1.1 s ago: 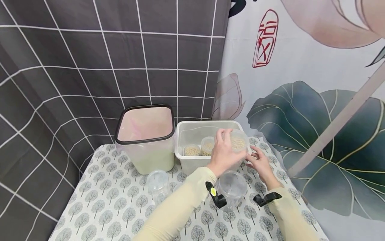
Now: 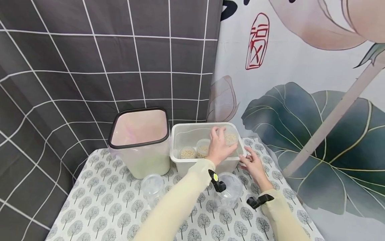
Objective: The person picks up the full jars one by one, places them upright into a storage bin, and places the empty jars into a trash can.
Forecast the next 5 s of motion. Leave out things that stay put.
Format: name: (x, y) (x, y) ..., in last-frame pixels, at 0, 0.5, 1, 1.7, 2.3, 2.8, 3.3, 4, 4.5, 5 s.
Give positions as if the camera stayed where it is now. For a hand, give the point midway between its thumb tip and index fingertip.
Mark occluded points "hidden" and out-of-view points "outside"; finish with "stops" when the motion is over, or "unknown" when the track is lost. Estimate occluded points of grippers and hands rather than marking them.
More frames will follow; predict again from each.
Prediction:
clear jar filled with grain: (230, 140) (232, 145) hidden hidden hidden (219, 153) stops
left hand: (234, 137) (236, 143) (233, 149) (225, 148) (222, 147) (218, 146) (206, 140) (183, 139) (164, 138) (137, 137)
right hand: (246, 152) (246, 151) (246, 151) (246, 151) (244, 150) (241, 147) (238, 155) (238, 167) (239, 174) (237, 180)

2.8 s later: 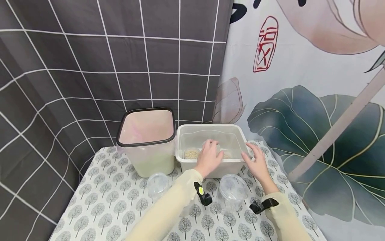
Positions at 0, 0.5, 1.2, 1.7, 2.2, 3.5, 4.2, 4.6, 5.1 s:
left hand: (224, 147) (212, 141) (190, 139) (171, 137) (145, 135) (129, 144) stops
right hand: (247, 149) (244, 157) (244, 169) (244, 176) (243, 182) (237, 195) (234, 194) stops

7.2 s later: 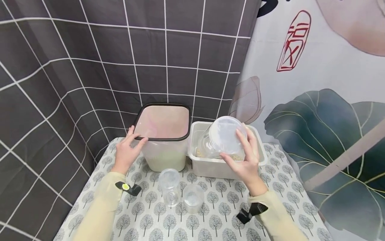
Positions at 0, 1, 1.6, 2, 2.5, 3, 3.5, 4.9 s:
large empty clear jar: (223, 139) (190, 113) (177, 114) (176, 122) (163, 134) stops
right hand: (231, 142) (194, 115) (181, 117) (180, 127) (187, 134) (192, 138) (197, 144) (199, 188)

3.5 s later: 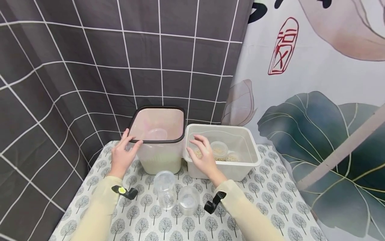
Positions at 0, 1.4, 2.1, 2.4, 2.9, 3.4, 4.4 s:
short empty clear jar: (188, 199) (188, 199) (188, 199) (188, 198) (189, 198) (189, 198) (195, 187)
right hand: (192, 145) (194, 189) (192, 197) (189, 200) (188, 203) (189, 202) (197, 190)

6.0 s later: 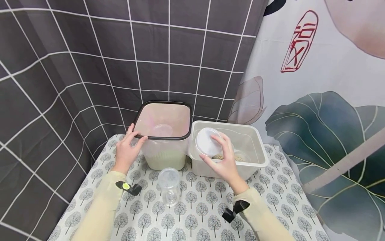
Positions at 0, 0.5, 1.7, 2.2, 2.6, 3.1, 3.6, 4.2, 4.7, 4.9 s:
short empty clear jar: (207, 143) (204, 128) (185, 117) (179, 125) hidden hidden hidden hidden hidden hidden
right hand: (209, 147) (207, 131) (185, 119) (181, 127) (184, 129) (186, 131) (189, 137) (189, 149) (183, 162) (179, 170)

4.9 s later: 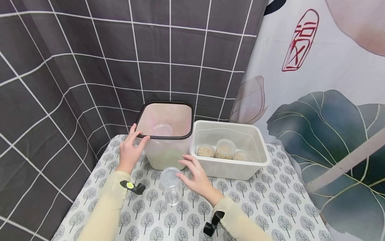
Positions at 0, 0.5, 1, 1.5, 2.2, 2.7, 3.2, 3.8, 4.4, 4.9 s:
tall narrow empty clear jar: (171, 186) (171, 186) (172, 186) (171, 185) (175, 176) (175, 166) (176, 152) (180, 139) (185, 124) (181, 131)
right hand: (180, 169) (174, 182) (172, 184) (173, 183) (178, 175) (180, 166) (184, 153) (190, 142) (195, 130) (188, 135)

